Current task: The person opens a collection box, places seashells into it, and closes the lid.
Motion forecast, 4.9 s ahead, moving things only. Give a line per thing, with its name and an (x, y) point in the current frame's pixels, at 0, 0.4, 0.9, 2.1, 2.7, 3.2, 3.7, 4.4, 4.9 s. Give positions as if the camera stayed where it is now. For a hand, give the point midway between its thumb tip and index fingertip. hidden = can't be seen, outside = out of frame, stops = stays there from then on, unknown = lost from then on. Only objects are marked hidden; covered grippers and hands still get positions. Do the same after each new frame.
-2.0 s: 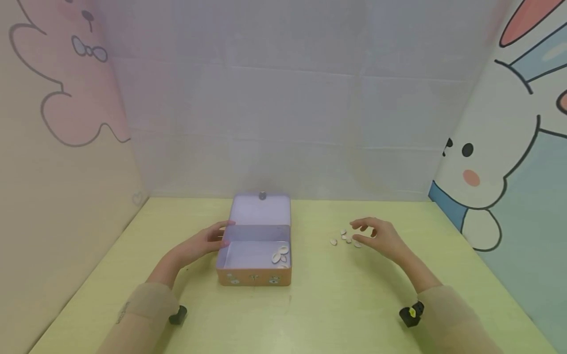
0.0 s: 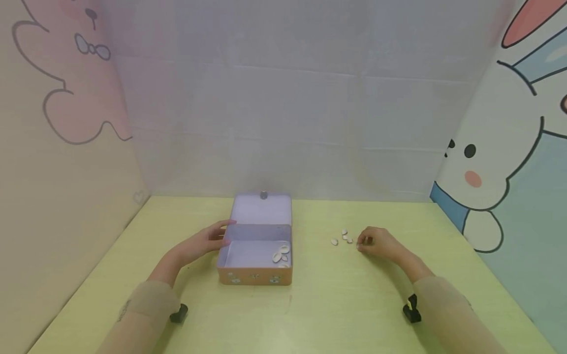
small white seashell: (360, 246) (361, 247) (362, 242) (344, 227) (323, 223) (298, 227) (282, 239) (261, 264) (261, 264)
right hand: (357, 246) (360, 247) (361, 241) (343, 227) (323, 223) (298, 225) (280, 239) (271, 241) (282, 234)

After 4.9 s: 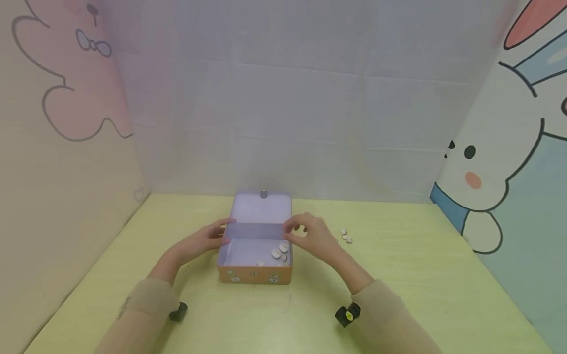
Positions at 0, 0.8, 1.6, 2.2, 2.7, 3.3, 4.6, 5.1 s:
small white seashell: (335, 241) (335, 241) (335, 241) (335, 241) (335, 241) (336, 240) (331, 233) (317, 231)
right hand: (282, 233) (320, 225) (336, 231) (336, 239) (335, 242) (333, 242) (327, 236) (313, 234)

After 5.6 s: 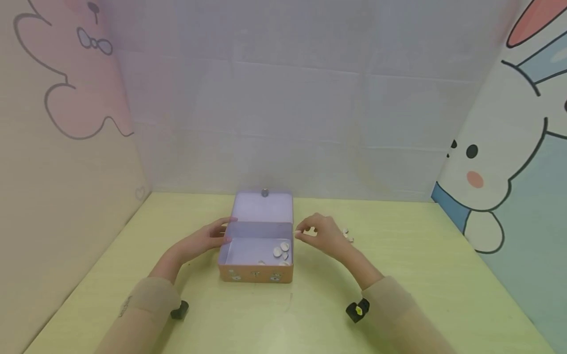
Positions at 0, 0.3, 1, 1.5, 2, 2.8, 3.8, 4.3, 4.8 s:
small white seashell: (299, 232) (288, 234) (270, 260) hidden hidden hidden hidden hidden hidden
right hand: (295, 234) (285, 236) (277, 241) (288, 232) (310, 225) (342, 226) (351, 238) stops

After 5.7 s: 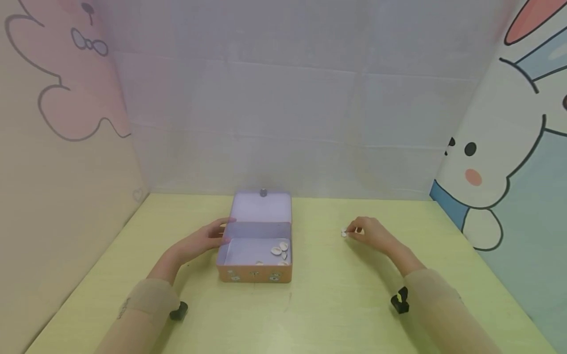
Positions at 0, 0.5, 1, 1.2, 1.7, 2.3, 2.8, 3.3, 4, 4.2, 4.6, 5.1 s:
small white seashell: (347, 233) (343, 229) (335, 223) (330, 221) (316, 216) (290, 227) (278, 239) (270, 256) stops
right hand: (346, 234) (342, 231) (333, 225) (329, 224) (315, 218) (288, 228) (276, 240) (284, 232) (317, 218) (327, 217) (338, 220) (343, 228)

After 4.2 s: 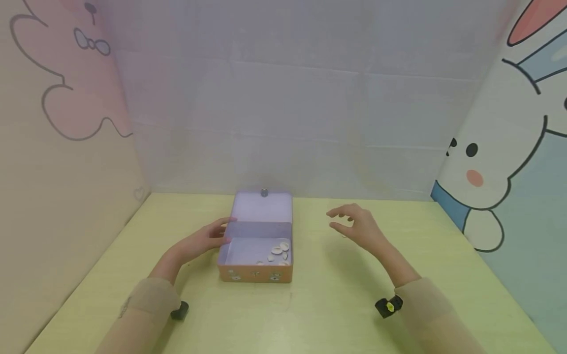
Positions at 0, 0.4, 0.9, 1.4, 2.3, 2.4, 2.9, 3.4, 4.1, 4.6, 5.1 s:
small white seashell: (344, 235) (344, 235) (344, 235) (344, 235) (343, 235) (343, 235) (345, 235) (344, 236) (337, 225) (323, 222) (304, 226)
right hand: (328, 220) (338, 222) (343, 230) (345, 236) (344, 237) (344, 238) (343, 238) (344, 238) (337, 227) (323, 224) (303, 228)

